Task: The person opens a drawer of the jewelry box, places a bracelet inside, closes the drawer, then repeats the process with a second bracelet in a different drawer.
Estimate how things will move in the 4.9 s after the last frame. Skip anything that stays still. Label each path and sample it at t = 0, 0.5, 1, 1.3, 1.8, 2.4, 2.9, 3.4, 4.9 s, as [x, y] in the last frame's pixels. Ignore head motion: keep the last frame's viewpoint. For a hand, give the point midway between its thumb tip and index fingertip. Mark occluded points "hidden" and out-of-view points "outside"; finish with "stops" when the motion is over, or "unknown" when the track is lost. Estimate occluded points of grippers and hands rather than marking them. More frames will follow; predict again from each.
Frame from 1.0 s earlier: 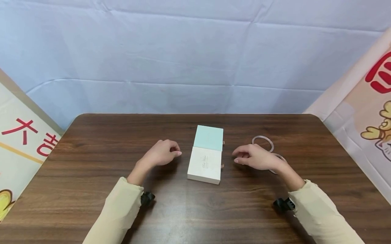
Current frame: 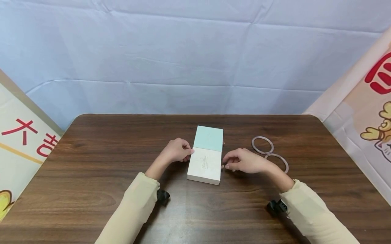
white jewelry box drawer with pull tab: [222, 167] [222, 167] [221, 167] [221, 168] [221, 168] [226, 168] [229, 169] [232, 169] [235, 171]
right hand: [229, 165] [229, 164] [228, 166] [229, 167] [231, 169] [241, 170] [247, 171] [252, 172] [262, 164]

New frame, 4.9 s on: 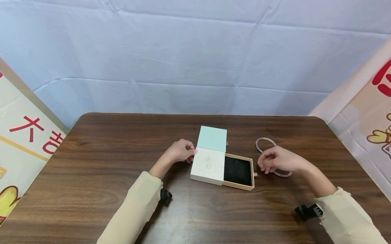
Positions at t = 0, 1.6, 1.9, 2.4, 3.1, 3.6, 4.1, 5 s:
pale lavender bangle bracelet: [280, 168] [279, 168] [279, 169] [275, 166] [254, 165] [243, 170] [239, 171] [236, 172]
right hand: [265, 165] [287, 160] [287, 162] [286, 159] [266, 157] [255, 159] [251, 161] [252, 161]

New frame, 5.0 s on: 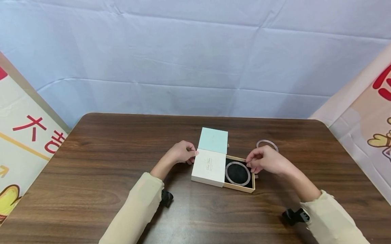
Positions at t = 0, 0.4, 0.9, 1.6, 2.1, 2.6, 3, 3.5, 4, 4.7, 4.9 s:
right hand: [253, 163] [259, 166] [262, 171] [262, 174] [261, 175] [261, 175] [260, 175] [258, 174] [257, 174] [252, 173] [251, 173]

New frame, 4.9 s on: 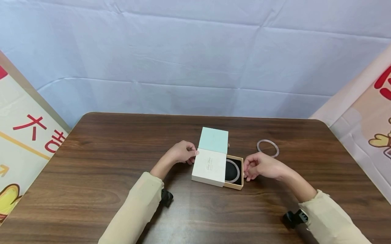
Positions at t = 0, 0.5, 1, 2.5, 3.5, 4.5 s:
right hand: [251, 173] [248, 172] [246, 171] [237, 171] [233, 170] [242, 169]

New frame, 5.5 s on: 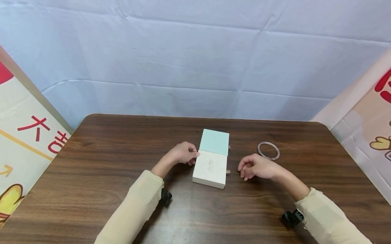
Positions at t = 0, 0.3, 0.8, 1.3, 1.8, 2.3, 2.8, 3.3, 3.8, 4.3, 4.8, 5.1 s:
left hand: [202, 156] [202, 156] [202, 154] [203, 150] stops
right hand: [246, 172] [246, 172] [245, 172] [246, 172] [246, 172] [246, 173] [246, 173] [246, 173] [244, 172] [244, 169] [243, 164] [242, 159]

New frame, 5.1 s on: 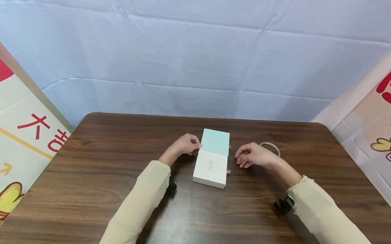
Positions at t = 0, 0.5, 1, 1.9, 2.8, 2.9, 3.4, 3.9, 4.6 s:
right hand: [242, 159] [239, 152] [238, 148] [235, 147] [235, 147] [235, 147] [235, 147] [236, 147] [239, 148]

